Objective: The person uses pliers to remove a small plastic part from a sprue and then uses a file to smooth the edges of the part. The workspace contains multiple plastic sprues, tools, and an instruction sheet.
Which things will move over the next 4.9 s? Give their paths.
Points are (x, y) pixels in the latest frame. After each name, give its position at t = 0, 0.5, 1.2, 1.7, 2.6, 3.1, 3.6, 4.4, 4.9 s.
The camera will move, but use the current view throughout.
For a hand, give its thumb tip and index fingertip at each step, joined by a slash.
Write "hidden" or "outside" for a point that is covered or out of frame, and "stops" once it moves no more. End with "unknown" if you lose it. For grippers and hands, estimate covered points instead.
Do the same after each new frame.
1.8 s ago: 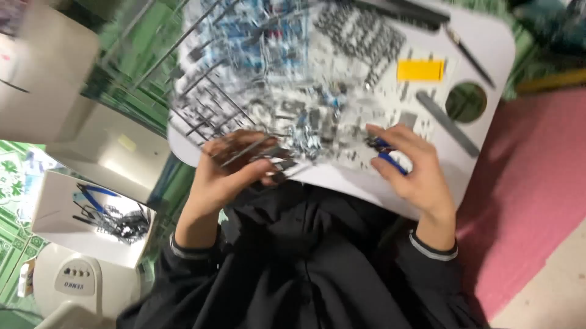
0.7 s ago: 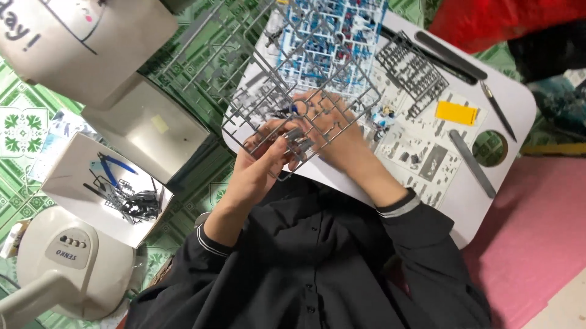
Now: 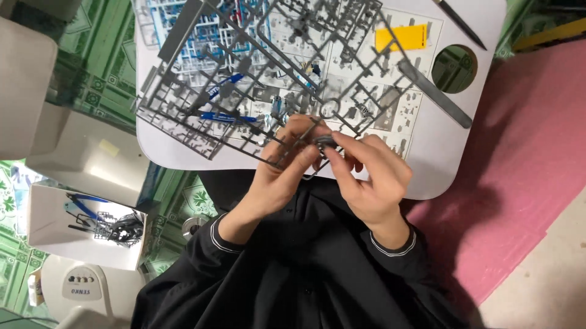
large grey plastic sprue: (307, 73) (308, 77) (307, 72) (307, 69) (305, 62) (272, 68) (300, 73) (316, 78) (303, 70)
small dark grey plastic piece: (324, 143) (346, 150) (342, 147) (338, 148) (348, 125) (354, 114) stops
left hand: (314, 147)/(328, 130) (342, 156)/(337, 133) (343, 152)/(335, 131) (347, 151)/(335, 127) (331, 145)/(325, 124) (290, 127)/(285, 111) (331, 138)/(326, 118) (336, 140)/(333, 125) (320, 138)/(321, 123)
right hand: (329, 145)/(336, 133) (357, 142)/(365, 137) (350, 143)/(346, 129) (344, 143)/(340, 136) (361, 140)/(353, 139) (366, 119)/(366, 111) (348, 148)/(356, 129) (348, 142)/(336, 142) (378, 158)/(369, 146)

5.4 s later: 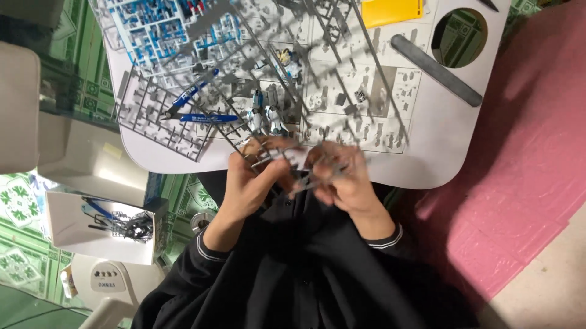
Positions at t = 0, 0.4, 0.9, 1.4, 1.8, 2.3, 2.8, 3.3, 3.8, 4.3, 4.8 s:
large grey plastic sprue: (270, 78) (138, 98) (47, 135) (55, 122) (74, 156) (101, 148) (104, 114) (157, 102) stops
blue-handled nippers: (194, 104) (194, 104) (194, 104) (194, 104) (194, 104) (197, 111) (230, 99) (318, 124) (305, 159) (314, 170) (312, 168)
small grey plastic part: (339, 143) (346, 143) (302, 152) (305, 154) hidden hidden hidden hidden hidden (371, 147) (341, 159)
left hand: (289, 163)/(293, 144) (191, 162)/(165, 136) (92, 192)/(75, 175) (83, 179)/(68, 158) (83, 204)/(75, 182) (101, 206)/(99, 182) (127, 155)/(101, 141) (152, 145)/(130, 148) (311, 174)/(315, 142) (342, 167)/(337, 152) (344, 166)/(336, 154)
right hand: (309, 165)/(307, 162) (356, 141)/(354, 138) (298, 158)/(302, 139) (307, 157)/(301, 143) (192, 117)/(186, 114) (189, 140)/(167, 98) (226, 138)/(208, 98) (300, 149)/(317, 111) (300, 185)/(315, 148) (403, 127)/(362, 99) (360, 153)/(360, 101)

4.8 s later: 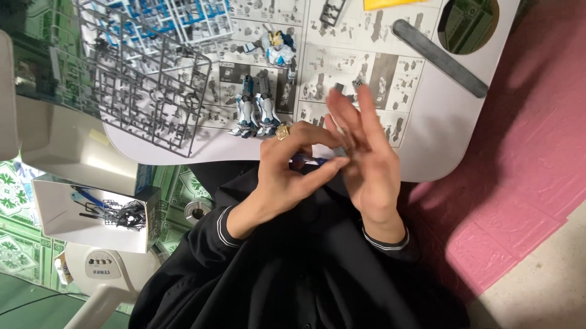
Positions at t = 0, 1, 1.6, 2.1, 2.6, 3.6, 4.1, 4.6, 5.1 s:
blue-handled nippers: (309, 161) (343, 143) (387, 95) (387, 105) stops
small grey plastic part: (340, 153) (278, 133) (270, 152) (263, 175) (273, 156) (188, 162) (172, 166) (151, 125) hidden
black sanding stick: outside outside outside outside outside outside outside outside (431, 36)
flat grey file: (440, 58) (440, 58) (440, 58) (436, 50) (434, 53) (396, 64) stops
left hand: (343, 160)/(335, 147) (281, 130)/(289, 119) (270, 158)/(273, 144) (259, 182)/(262, 168) (270, 164)/(272, 148) (179, 171)/(193, 152) (169, 176)/(177, 150) (147, 140)/(152, 113) unknown
right hand: (361, 148)/(362, 91) (321, 156)/(343, 128) (375, 113)/(400, 83) (421, 70)/(431, 40) (444, 54)/(436, 47) outside outside outside (422, 26)/outside

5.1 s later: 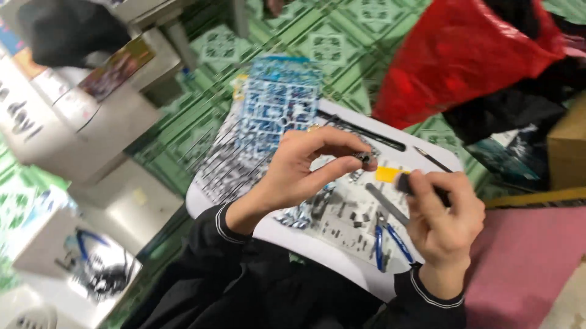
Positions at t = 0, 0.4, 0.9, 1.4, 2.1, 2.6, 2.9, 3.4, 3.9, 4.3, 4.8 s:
small grey plastic part: (365, 158) (401, 164) (413, 177) (411, 179) (413, 178) (414, 181) (412, 179) (413, 183) stops
black sanding stick: (426, 190) (444, 191) (450, 197) (443, 197) (453, 202) (444, 202) (441, 200) (441, 202) (446, 204) (442, 203) (441, 203)
left hand: (360, 163)/(368, 149) (399, 171)/(411, 159) (407, 176)/(422, 169) (406, 180)/(422, 169) (406, 177)/(423, 167) (407, 183)/(422, 169) (406, 178)/(422, 168) (403, 180)/(422, 170) (404, 181)/(416, 170) (403, 186)/(421, 177) (403, 183)/(421, 174)
right hand: (422, 187)/(415, 172) (434, 184)/(434, 176) (447, 193)/(445, 188) (440, 195)/(436, 187) (455, 202)/(446, 194) (446, 197)/(437, 191) (443, 196)/(434, 190) (444, 197)/(435, 192) (451, 198)/(442, 194) (441, 199)/(436, 193) (441, 197)/(437, 192)

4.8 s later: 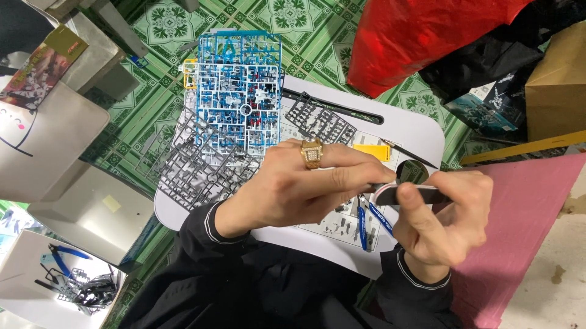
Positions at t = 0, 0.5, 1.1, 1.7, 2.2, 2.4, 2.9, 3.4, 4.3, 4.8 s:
small grey plastic part: (375, 187) (376, 192) (377, 188) (376, 187) (371, 180) (369, 177) (371, 177) (371, 171) stops
black sanding stick: (411, 195) (416, 200) (412, 208) (404, 199) (438, 194) (435, 188) (425, 178) (425, 182) (425, 173) (423, 178)
left hand: (366, 182)/(384, 174) (360, 177)/(383, 180) (368, 181)/(385, 175) (357, 170)/(383, 175) (373, 180)/(385, 161) (372, 196)/(378, 165) (373, 193)/(367, 168) (373, 188)/(371, 161) (374, 185)/(372, 159) (371, 181)/(372, 158)
right hand: (412, 185)/(406, 185) (414, 188)/(407, 188) (414, 196)/(404, 201) (392, 192)/(390, 190) (444, 180)/(436, 182) (429, 190)/(430, 175) (416, 180)/(421, 165) (415, 175)/(419, 170) (414, 168)/(422, 155) (414, 170)/(417, 164)

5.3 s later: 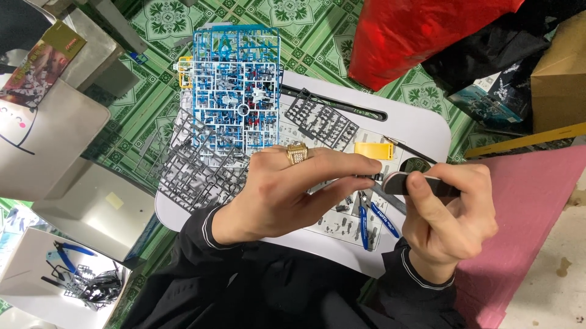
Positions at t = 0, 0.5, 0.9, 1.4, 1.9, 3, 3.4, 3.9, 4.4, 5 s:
small grey plastic part: (373, 177) (369, 174) (371, 179) (375, 185) hidden (379, 186) (376, 178) (367, 171) (373, 174) (379, 188)
left hand: (363, 184)/(372, 165) (358, 182)/(367, 166) (363, 189)/(369, 167) (365, 187)/(372, 172) (355, 179)/(370, 170) (365, 185)/(373, 177) (372, 186)/(376, 167) (363, 179)/(368, 156) (379, 204)/(375, 164) (373, 193)/(374, 180)
right hand: (413, 174)/(410, 174) (409, 177)/(406, 168) (418, 179)/(412, 178) (411, 186)/(408, 182) (417, 184)/(416, 182) (412, 189)/(409, 185) (408, 183)/(412, 182) (418, 171)/(432, 165) (405, 183)/(432, 162) (412, 191)/(430, 167)

